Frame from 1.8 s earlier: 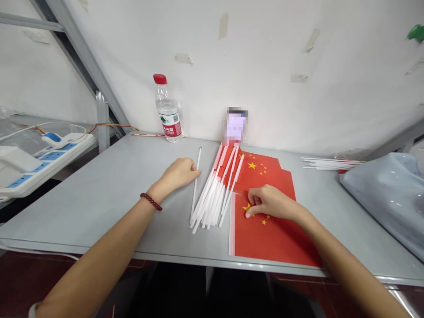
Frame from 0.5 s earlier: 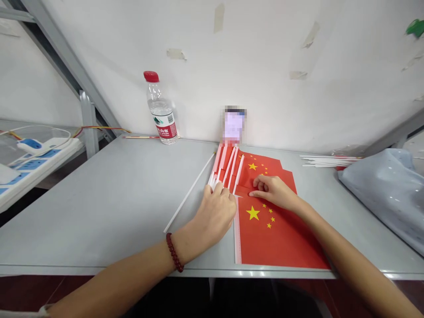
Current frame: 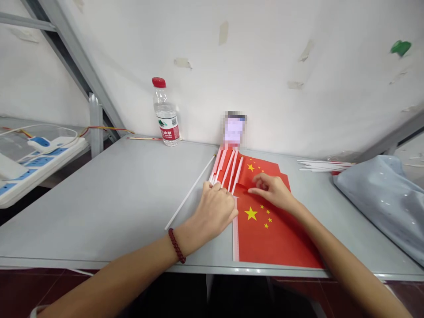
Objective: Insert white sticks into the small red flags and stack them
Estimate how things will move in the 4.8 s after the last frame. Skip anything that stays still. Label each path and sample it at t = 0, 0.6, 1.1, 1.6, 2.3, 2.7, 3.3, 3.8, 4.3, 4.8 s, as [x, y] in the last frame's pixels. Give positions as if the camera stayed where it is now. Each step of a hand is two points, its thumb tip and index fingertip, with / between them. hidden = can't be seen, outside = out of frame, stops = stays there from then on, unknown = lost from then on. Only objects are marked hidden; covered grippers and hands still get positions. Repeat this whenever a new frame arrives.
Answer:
white stick with gold tip: [235, 184] [266, 184] [275, 188] [251, 181] [227, 190] [188, 195] [194, 197] [199, 188] stops
small red flag: [260, 173] [288, 182] [307, 196] [279, 232] [295, 257] [296, 249] [292, 241] [289, 238] [282, 230] [277, 231]
left hand: [232, 203]/[226, 212] [241, 206]/[237, 215] [256, 228]/[259, 220] [257, 250]/[254, 211] [215, 163]/[214, 158] [202, 170]/[200, 158] [202, 173]/[200, 174] [204, 170]/[197, 165] [248, 212]/[251, 214] [233, 194]/[228, 200]
right hand: [249, 189]/[254, 185] [297, 153]/[296, 157] [301, 154]/[309, 166] [252, 180]/[255, 191] [249, 224]/[263, 228] [253, 210]/[267, 216] [256, 202]/[265, 208] [255, 197]/[264, 206] [258, 201]/[260, 205] [268, 210]/[264, 202]

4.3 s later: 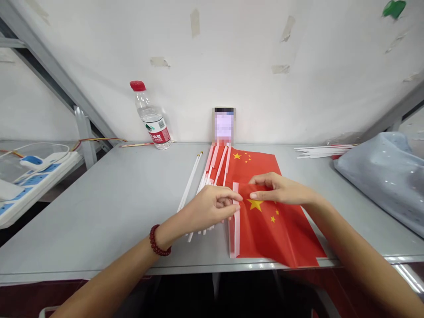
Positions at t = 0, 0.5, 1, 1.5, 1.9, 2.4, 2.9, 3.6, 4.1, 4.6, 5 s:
small red flag: [275, 224] [274, 225] [273, 226] [273, 226] [273, 226] [273, 226] [273, 227] [263, 218] [264, 225] stops
white stick with gold tip: [226, 173] [226, 173] [226, 173] [227, 171] [229, 161] [233, 149] [231, 148] [229, 149] [257, 168] [272, 168] [257, 178]
small red flag: [254, 166] [254, 166] [254, 166] [251, 165] [251, 150] [243, 136] [241, 134] [239, 135] [257, 154] [308, 177] [295, 201]
left hand: [239, 210]/[244, 211] [225, 193]/[221, 199] [223, 199]/[217, 210] [223, 191]/[219, 202] [221, 183]/[218, 193] [221, 183]/[221, 193] [220, 183]/[220, 193] [219, 182]/[219, 192] [229, 198]/[227, 207] [237, 205]/[241, 204] [244, 220]/[242, 197]
right hand: [248, 197]/[253, 201] [263, 204]/[260, 196] [259, 203]/[257, 195] [260, 202]/[259, 194] [260, 203]/[259, 195] [257, 202]/[260, 198] [263, 209]/[264, 197] [253, 198]/[252, 193] [277, 151]/[282, 129] [308, 136]/[307, 144] [268, 159]/[271, 166]

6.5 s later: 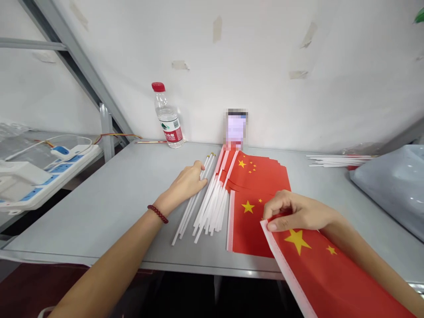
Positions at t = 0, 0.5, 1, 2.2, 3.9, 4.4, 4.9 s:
white stick with gold tip: [197, 196] [199, 185] stops
small red flag: [328, 274] [287, 240] [275, 226] [273, 230] stops
white stick with gold tip: [227, 179] [227, 179] [226, 182] [264, 173] [299, 167] [253, 197] [193, 162]
small red flag: [260, 174] [260, 174] [260, 174] [274, 179] [331, 174] [295, 230] [326, 273]
left hand: [204, 178]/[205, 170] [249, 222]/[256, 220] [223, 181]/[220, 186] [236, 193]/[232, 199] [258, 240]/[244, 213] [258, 240]/[247, 198] [198, 152]/[196, 150]
right hand: [268, 230]/[279, 235] [254, 192]/[254, 201] [270, 201]/[267, 202] [285, 158]/[291, 141] [341, 119]/[339, 123] [255, 180]/[260, 188] [271, 259]/[271, 253]

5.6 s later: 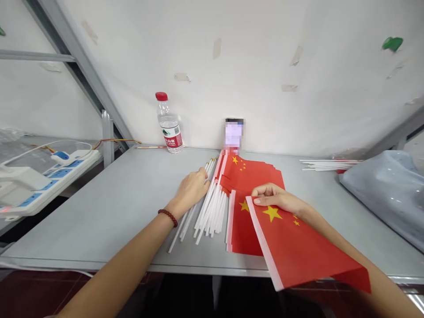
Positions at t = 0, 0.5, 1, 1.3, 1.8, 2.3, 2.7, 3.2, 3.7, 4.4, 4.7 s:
white stick with gold tip: [197, 201] [204, 190] hidden hidden hidden hidden hidden hidden hidden hidden hidden
small red flag: [305, 247] [273, 221] [268, 224] [269, 225] [268, 226] [268, 226] [268, 226] [268, 226] [268, 226] hidden hidden
white stick with gold tip: [219, 179] [219, 180] [219, 181] [219, 180] [243, 164] [279, 167] [258, 189] [227, 194] [200, 198] hidden hidden
small red flag: [252, 174] [252, 174] [252, 174] [252, 174] [254, 166] [304, 183] [290, 215] [309, 262] [310, 260] [274, 237] [267, 224]
left hand: [206, 180]/[206, 178] [247, 205]/[237, 217] [220, 188]/[213, 196] [218, 189]/[212, 198] [231, 186]/[225, 191] [237, 189]/[240, 189] [253, 232]/[249, 196] [226, 177]/[229, 177] [204, 185]/[208, 183] [242, 206]/[238, 210] [236, 200]/[227, 210]
right hand: [253, 202]/[258, 207] [252, 184]/[253, 194] [261, 192]/[264, 197] [257, 196]/[260, 202] [264, 172]/[268, 160] [323, 145]/[321, 158] [262, 176]/[265, 186] [259, 255]/[276, 234] [259, 233]/[277, 217] [246, 200]/[251, 210] [252, 201]/[251, 197]

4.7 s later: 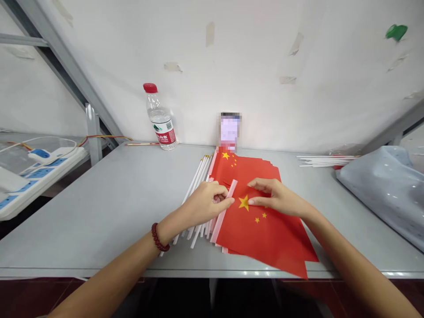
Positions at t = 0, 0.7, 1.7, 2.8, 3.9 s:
small red flag: [265, 227] [274, 233] [268, 228] stops
white stick with gold tip: hidden hidden [205, 177] [267, 165] [245, 208]
small red flag: [248, 170] [248, 170] [242, 170] [301, 176] [303, 256]
left hand: [233, 200]/[222, 211] [208, 179]/[205, 182] [207, 184]/[199, 192] [221, 186]/[225, 181] [236, 242]/[250, 201]
right hand: [249, 201]/[248, 196] [261, 204]/[272, 206] [249, 196]/[248, 193] [313, 146]/[311, 155] [249, 205]/[256, 214]

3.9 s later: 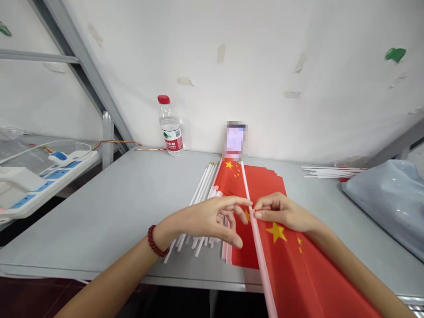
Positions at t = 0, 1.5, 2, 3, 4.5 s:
white stick with gold tip: [252, 216] [182, 210] [182, 215] [182, 215] hidden
small red flag: [311, 269] [301, 265] [291, 260] [270, 239] [260, 240]
white stick with gold tip: hidden hidden hidden [215, 187] [257, 181]
small red flag: [257, 181] [257, 181] [257, 181] [257, 181] [294, 214]
left hand: [242, 251]/[256, 209] [195, 183]/[192, 175] [198, 181]/[197, 177] [217, 191]/[198, 194] [222, 214]/[234, 195]
right hand: [255, 214]/[262, 223] [256, 204]/[260, 214] [252, 208]/[257, 217] [263, 213]/[263, 215] unknown

